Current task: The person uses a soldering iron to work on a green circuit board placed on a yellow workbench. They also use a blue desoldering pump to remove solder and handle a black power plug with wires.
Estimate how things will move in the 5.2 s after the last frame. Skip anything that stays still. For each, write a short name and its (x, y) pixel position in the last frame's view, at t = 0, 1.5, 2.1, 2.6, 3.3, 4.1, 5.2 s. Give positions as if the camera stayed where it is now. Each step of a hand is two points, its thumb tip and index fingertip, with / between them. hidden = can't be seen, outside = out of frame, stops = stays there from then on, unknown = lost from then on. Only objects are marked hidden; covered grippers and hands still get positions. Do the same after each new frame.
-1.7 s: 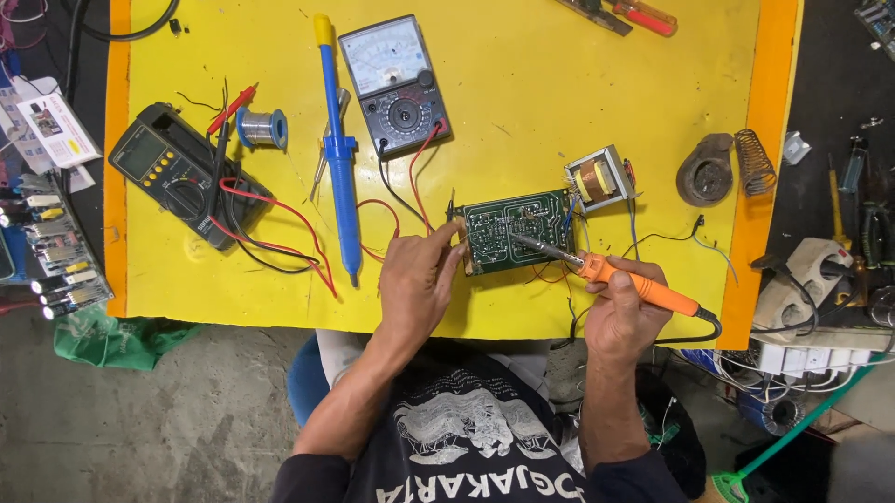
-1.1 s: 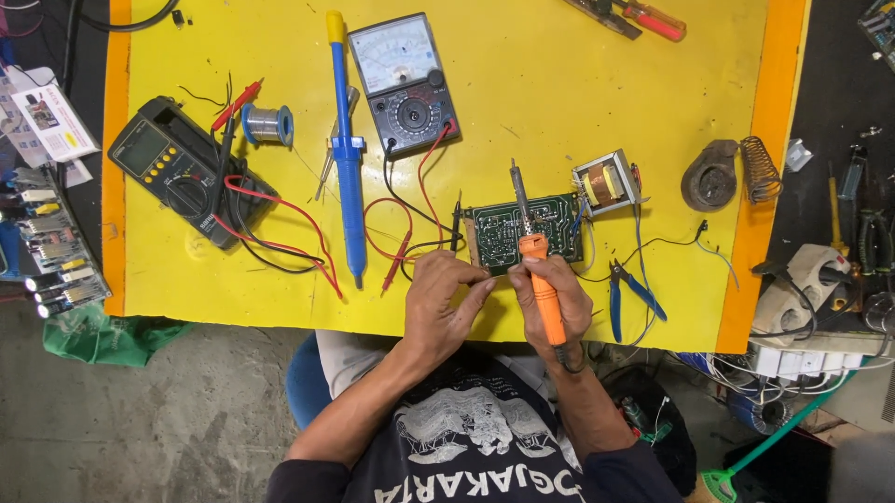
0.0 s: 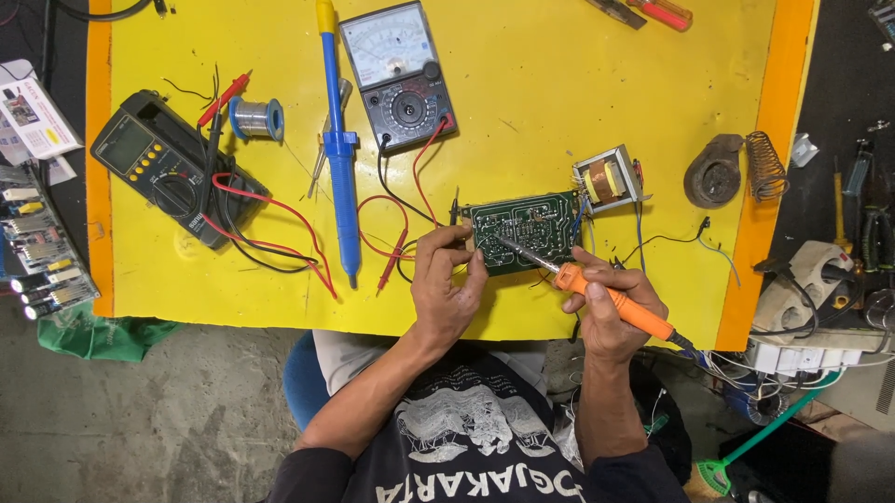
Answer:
orange soldering iron: (594, 291) (613, 284) (594, 286) (593, 284) (627, 272) (757, 332) (731, 278)
right hand: (591, 284)/(589, 278) (616, 281)/(610, 273) (592, 282)/(590, 277) (595, 278)/(592, 274) (645, 268)/(630, 263) (763, 335)/(775, 333) (726, 265)/(736, 260)

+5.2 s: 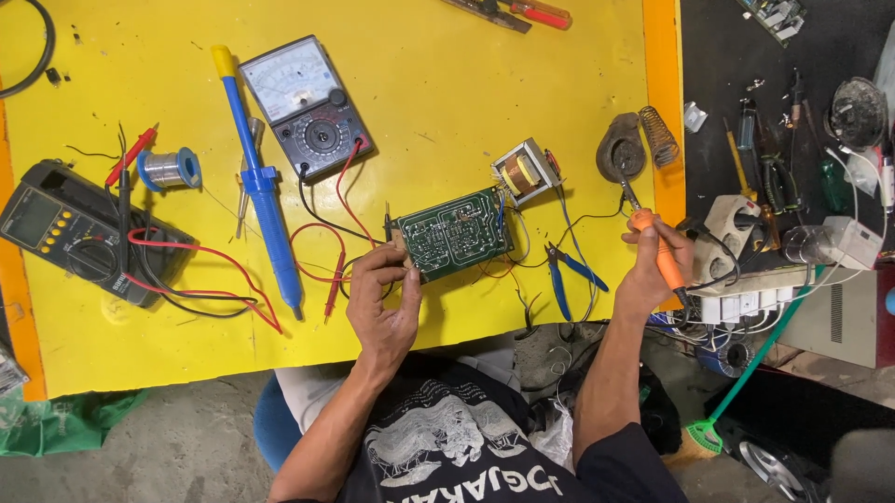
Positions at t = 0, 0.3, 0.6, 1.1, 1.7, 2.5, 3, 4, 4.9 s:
orange soldering iron: (653, 240) (653, 246) (658, 246) (670, 250) (666, 248) (653, 252) (638, 263) (550, 274) (532, 267)
right hand: (646, 230)/(654, 223) (652, 236)/(657, 234) (652, 236)/(660, 232) (683, 246)/(676, 242) (670, 240)/(669, 233) (652, 241)/(654, 238) (657, 256)/(644, 271) (542, 277)/(547, 260) (520, 268)/(524, 254)

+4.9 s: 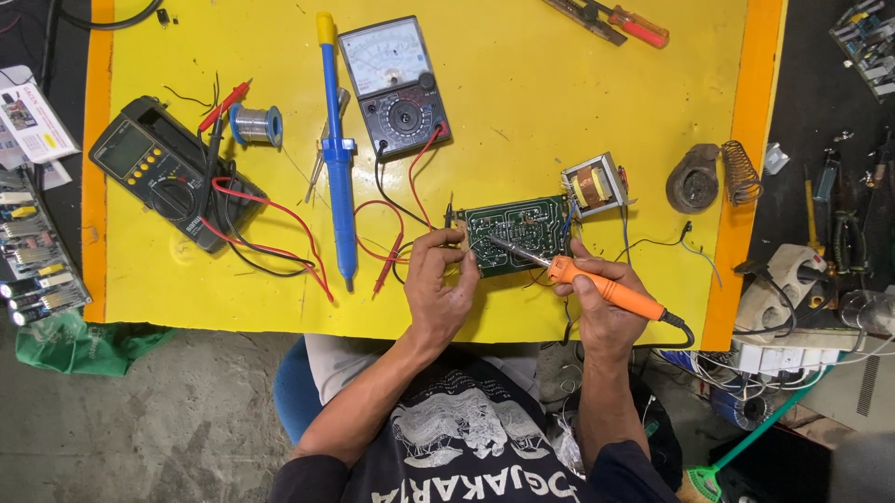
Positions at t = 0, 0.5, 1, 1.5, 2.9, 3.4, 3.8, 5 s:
orange soldering iron: (587, 279) (585, 280) (585, 281) (586, 282) (580, 284) (590, 284) (599, 290) (599, 297)
thin piece of solder wire: hidden hidden hidden (472, 290) (470, 299) (467, 292) (477, 280) (474, 248)
left hand: (468, 251)/(465, 256) (467, 251)/(464, 255) (468, 251)/(465, 255) (468, 252)/(465, 255) (473, 248)/(470, 253) (465, 255)/(463, 258) (455, 265)/(458, 264) (450, 262)/(451, 249)
right hand: (575, 278)/(581, 265) (572, 278)/(576, 268) (575, 281)/(579, 271) (576, 280)/(580, 272) (569, 285)/(574, 274) (583, 285)/(584, 277) (593, 292)/(601, 280) (592, 301)/(603, 287)

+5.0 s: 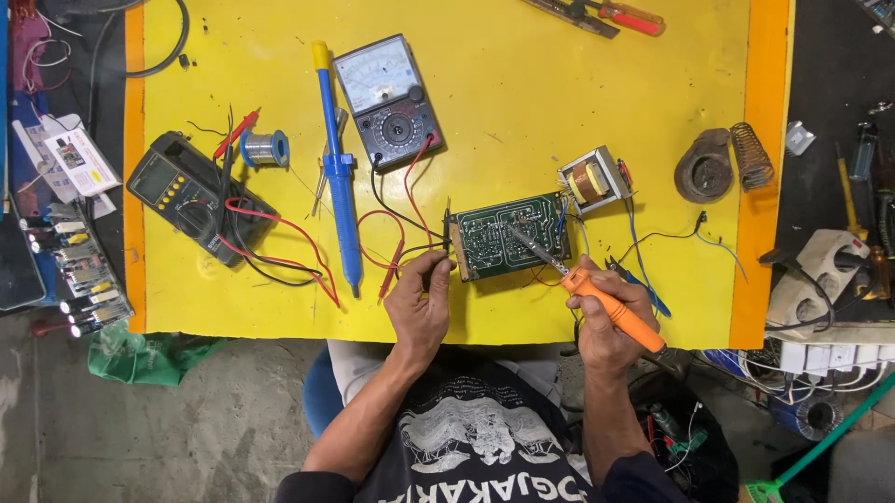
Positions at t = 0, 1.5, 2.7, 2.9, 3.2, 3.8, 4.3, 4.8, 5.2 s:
orange soldering iron: (594, 293) (599, 301) (587, 298) (579, 292) (565, 295) (566, 290) (565, 288) (565, 288) (573, 293)
right hand: (587, 297)/(598, 283) (593, 302)/(602, 288) (578, 299)/(586, 287) (572, 293)/(578, 279) (553, 294)/(559, 285) (558, 289)/(565, 275) (558, 286)/(564, 272) (560, 286)/(565, 274) (566, 291)/(572, 278)

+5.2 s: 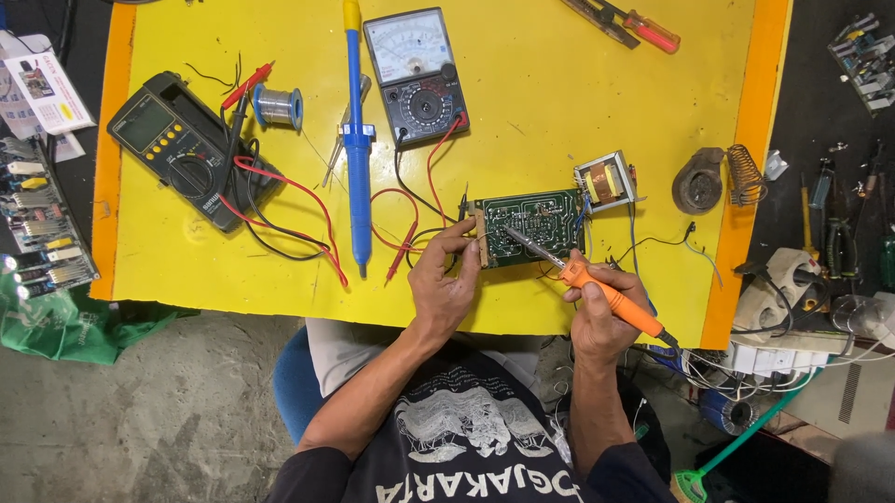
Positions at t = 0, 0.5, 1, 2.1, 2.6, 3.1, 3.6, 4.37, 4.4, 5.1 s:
orange soldering iron: (593, 286) (586, 286) (585, 287) (589, 290) (597, 296) (844, 387) (794, 285) (763, 261) (763, 261) (741, 229)
left hand: (473, 244)/(472, 244) (476, 242)/(475, 244) (476, 242)/(475, 244) (475, 244)/(474, 244) (462, 236)/(461, 236) (421, 251)/(417, 247) (426, 254)/(426, 251) (423, 256)/(422, 251) stops
right hand: (588, 284)/(592, 273) (581, 282)/(587, 270) (578, 283)/(583, 270) (586, 289)/(590, 279) (602, 298)/(606, 290) (884, 389)/(870, 395) (827, 285)/(830, 279) (785, 255)/(799, 255) (784, 254)/(799, 253) (849, 380)/(809, 404)

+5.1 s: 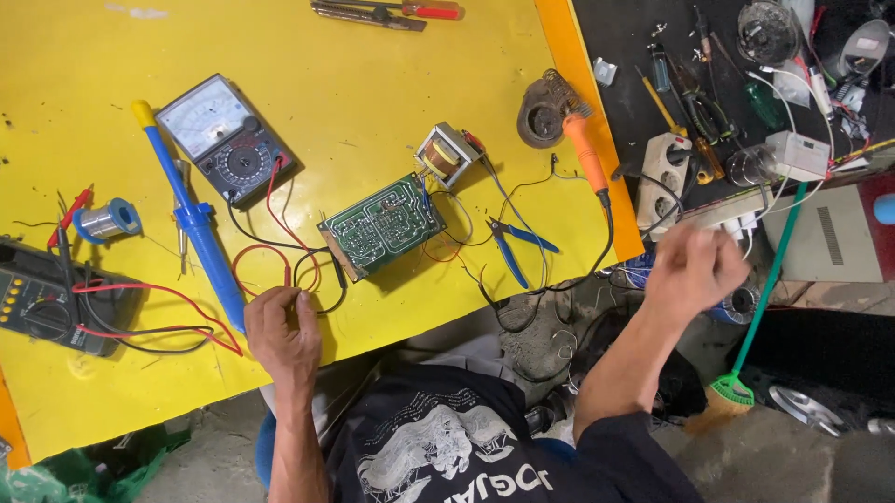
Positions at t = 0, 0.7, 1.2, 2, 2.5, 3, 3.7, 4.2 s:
black power plug with wires: (628, 169) (698, 171) (697, 168) (697, 175) (696, 173) (695, 173) (532, 254) (506, 247)
left hand: (304, 294)/(295, 293) (308, 290)/(300, 289) (307, 291)/(302, 289) (312, 288)/(302, 288) (312, 288)/(304, 288) (314, 288)/(304, 288) (417, 273)/(406, 260) (447, 259)/(452, 255)
right hand: (702, 232)/(688, 269) (692, 193)/(691, 179) (683, 179)/(688, 180) (680, 187)/(686, 181) (678, 183)/(684, 178) (677, 187)/(684, 180) (520, 271)/(513, 251) (497, 265)/(485, 257)

